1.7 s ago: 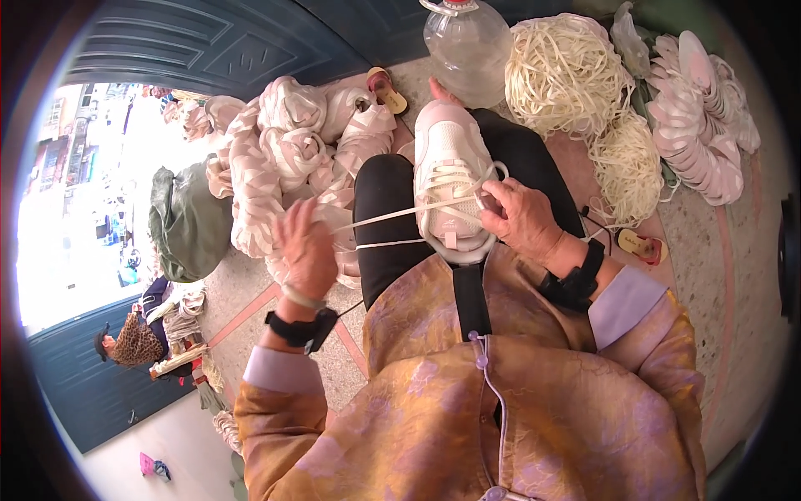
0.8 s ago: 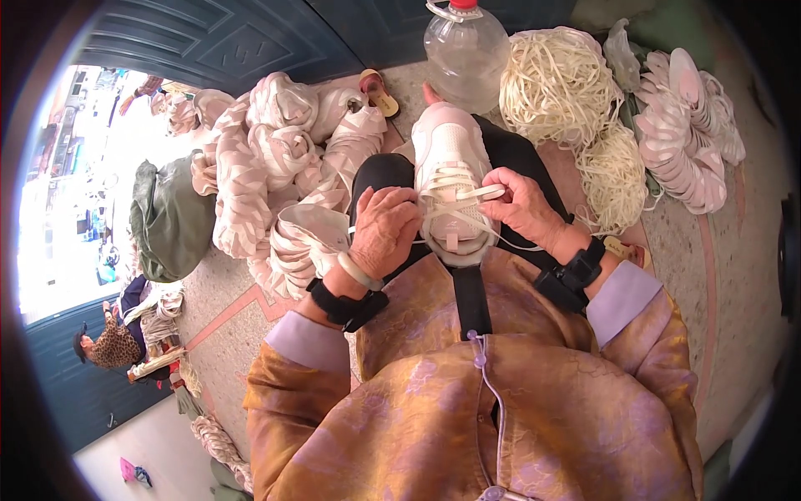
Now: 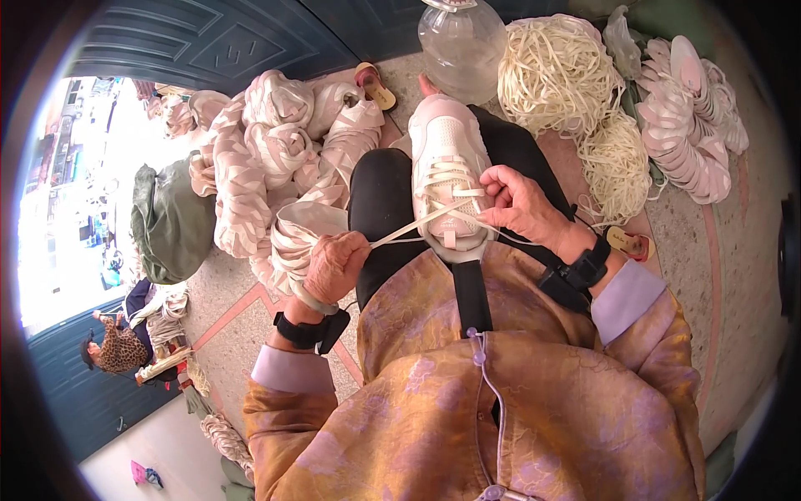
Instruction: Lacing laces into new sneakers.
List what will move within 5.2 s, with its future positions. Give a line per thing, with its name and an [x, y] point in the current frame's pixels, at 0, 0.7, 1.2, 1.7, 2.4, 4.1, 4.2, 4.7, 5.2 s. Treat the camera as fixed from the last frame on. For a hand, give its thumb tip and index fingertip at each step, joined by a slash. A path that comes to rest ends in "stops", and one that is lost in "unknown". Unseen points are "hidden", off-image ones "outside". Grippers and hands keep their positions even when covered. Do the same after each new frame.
cream flat shoelace: [448, 200] [451, 187] [455, 185] [455, 187] [455, 186] [452, 195] stops
left hand: [366, 247]/[363, 253] [421, 193]/[416, 182] [414, 201]/[415, 198] [413, 204]/[414, 198] [434, 240]/[444, 229] [302, 260]/[300, 263] [301, 262]/[298, 265] [322, 245]/[324, 262] [411, 208]/[416, 223]
right hand: [482, 219]/[484, 186] [487, 205]/[482, 174] [492, 209]/[488, 172] [491, 215]/[490, 175] [505, 192]/[509, 184] [613, 241]/[614, 233] [614, 241]/[614, 233] [598, 211]/[603, 225] [497, 190]/[500, 204]

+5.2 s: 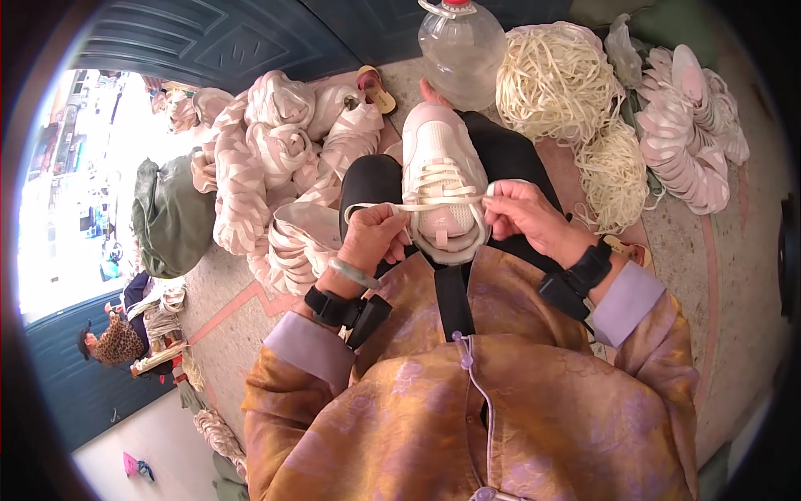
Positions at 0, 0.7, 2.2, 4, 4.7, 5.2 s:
white and pink sneaker upper: [443, 182] [443, 182] [441, 183] [433, 170] [431, 168] [439, 167]
cream flat shoelace: [443, 198] [442, 199] [436, 200] [430, 181] [418, 177] [426, 173]
left hand: [402, 212]/[407, 226] [396, 207]/[401, 211] [404, 208]/[410, 218] [419, 199]/[409, 207] [413, 190]/[413, 202] [407, 184]/[408, 199]
right hand: [487, 196]/[490, 210] [488, 188]/[485, 197] [469, 203]/[480, 202] [433, 214]/[428, 216] [425, 200]/[423, 204] [424, 199]/[425, 206]

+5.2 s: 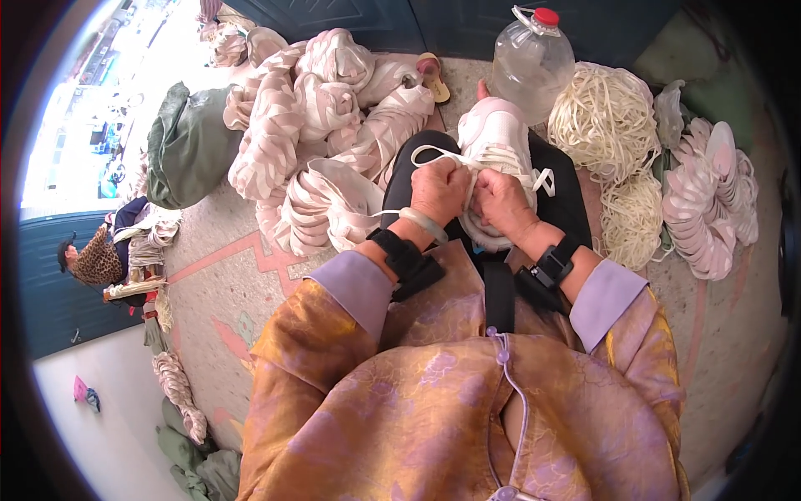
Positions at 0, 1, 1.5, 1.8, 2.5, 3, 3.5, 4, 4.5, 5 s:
cream flat shoelace: [483, 163] [520, 169] [521, 166] [525, 166] [499, 174] [481, 174] [482, 175] [486, 174] [488, 175] [491, 180]
white and pink sneaker upper: [348, 188] [348, 188] [348, 188] [348, 188] [348, 188] [347, 190] [352, 190] [351, 188] [348, 194] [301, 194]
left hand: [463, 167]/[459, 182] [491, 191]/[494, 187] [509, 208]/[512, 199] [511, 205]/[514, 208] [395, 228]/[396, 236] [334, 189]/[333, 191] [341, 189]/[327, 180] [334, 181]/[319, 176] [343, 197]/[334, 199] [269, 200]/[279, 211]
right hand: [474, 187]/[472, 193] [539, 203]/[542, 191] [524, 214]/[528, 199] [521, 214]/[526, 201] [531, 201]/[532, 179] [546, 199]/[540, 192] [558, 197]/[552, 191] [562, 191]/[556, 192] [564, 189]/[556, 190] [559, 187]/[552, 186]

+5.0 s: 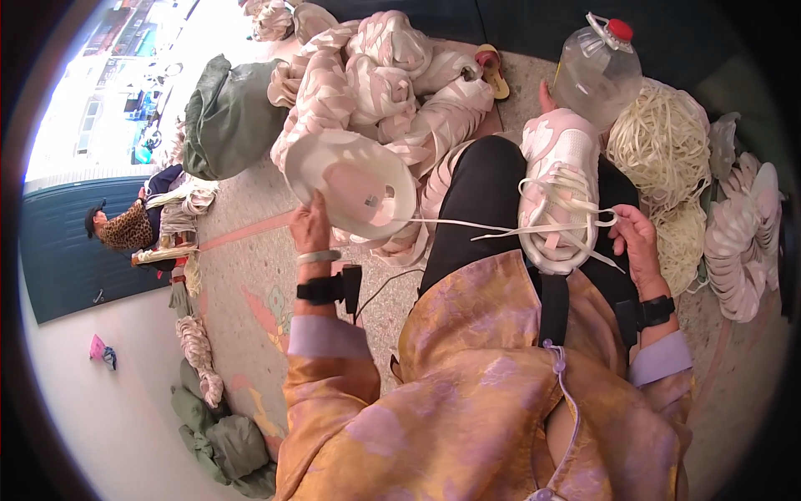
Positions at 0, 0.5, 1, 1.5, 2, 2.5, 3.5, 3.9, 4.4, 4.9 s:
white and pink sneaker upper: [558, 189] [555, 188] [551, 176] [554, 184] [564, 164] [564, 164] [564, 164] hidden hidden hidden
white and pink sneaker upper: [352, 184] [430, 147] [441, 139] [453, 141] [466, 133] [417, 195] [512, 163] [557, 215] [575, 219] [566, 214]
left hand: [317, 188]/[326, 199] [386, 124]/[380, 152] [395, 169]/[399, 156] [409, 207]/[423, 192] [460, 208]/[459, 190] [343, 138]/[342, 152] [469, 205]/[475, 197] [493, 246]/[490, 241] [517, 241]/[505, 237] [454, 197]/[460, 173]
right hand: [619, 216]/[611, 212] [583, 240]/[594, 214] [584, 199]/[594, 198] [599, 217]/[609, 213] [454, 239]/[454, 195] [457, 257]/[461, 241] [537, 235]/[512, 171] [588, 281]/[565, 240] [612, 267]/[600, 231] [603, 259]/[607, 218]

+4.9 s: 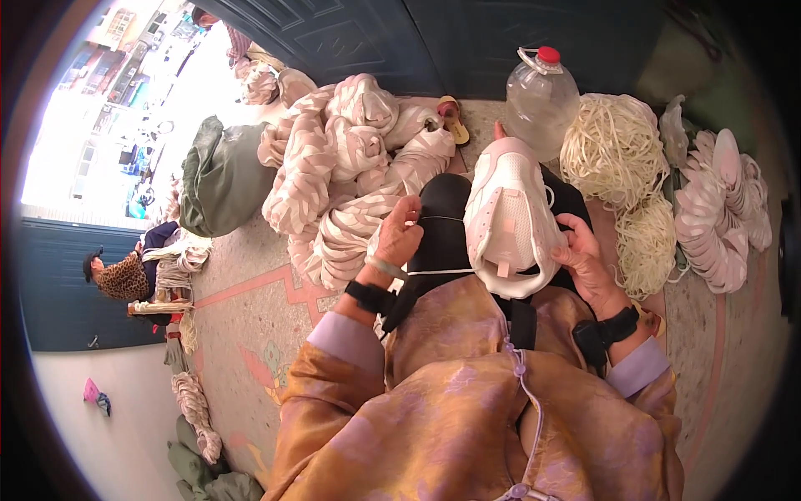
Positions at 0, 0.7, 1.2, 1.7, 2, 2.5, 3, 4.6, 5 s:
white and pink sneaker upper: [511, 218] [507, 215] [517, 213] [511, 208] [511, 204] [507, 207] [507, 207] [519, 199] [519, 199]
cream flat shoelace: hidden hidden hidden hidden hidden hidden hidden [589, 210] [550, 253]
left hand: [421, 227]/[424, 206] [415, 172]/[418, 165] [466, 206]/[459, 199] [488, 225]/[475, 213] [485, 222]/[475, 215] [472, 237]/[467, 233] [475, 241]/[469, 241] [523, 256]/[535, 229] [479, 246]/[485, 247]
right hand: [553, 250]/[556, 219] [555, 250]/[553, 217] [557, 236]/[563, 216] [546, 219]/[553, 193] [526, 232]/[542, 210] [512, 251]/[533, 216] [516, 252]/[536, 213] [535, 237]/[528, 223] [594, 267]/[594, 256]

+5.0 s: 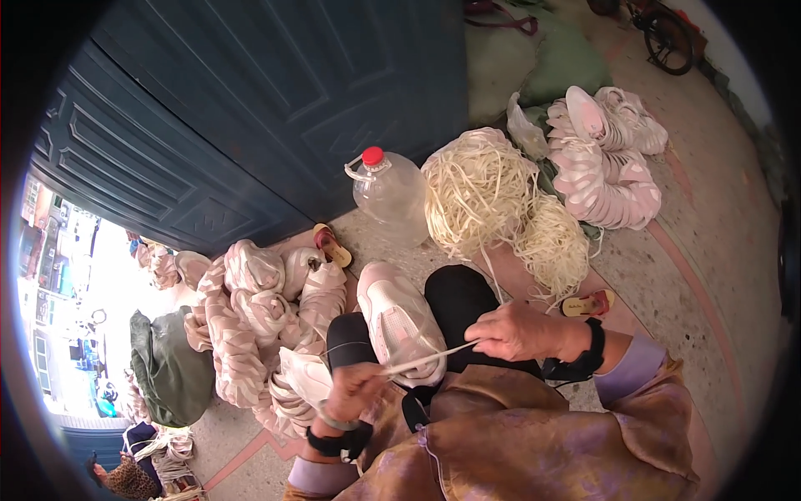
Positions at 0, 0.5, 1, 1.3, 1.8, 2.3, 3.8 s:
cream flat shoelace: [438, 356] [448, 314] [423, 339] [419, 348] [408, 349] [393, 313] [395, 313]
left hand: [382, 378]/[387, 376] [315, 377]/[315, 376] [398, 356]/[401, 353] [408, 357]/[408, 352] [405, 360]/[406, 354] [389, 325]/[381, 319] [393, 319]/[384, 315]
right hand: [479, 349]/[474, 340] [589, 237]/[588, 238] [441, 332]/[432, 307] [418, 360]/[416, 346] [412, 349]/[405, 340] [408, 313]/[408, 313] [404, 310]/[408, 308]

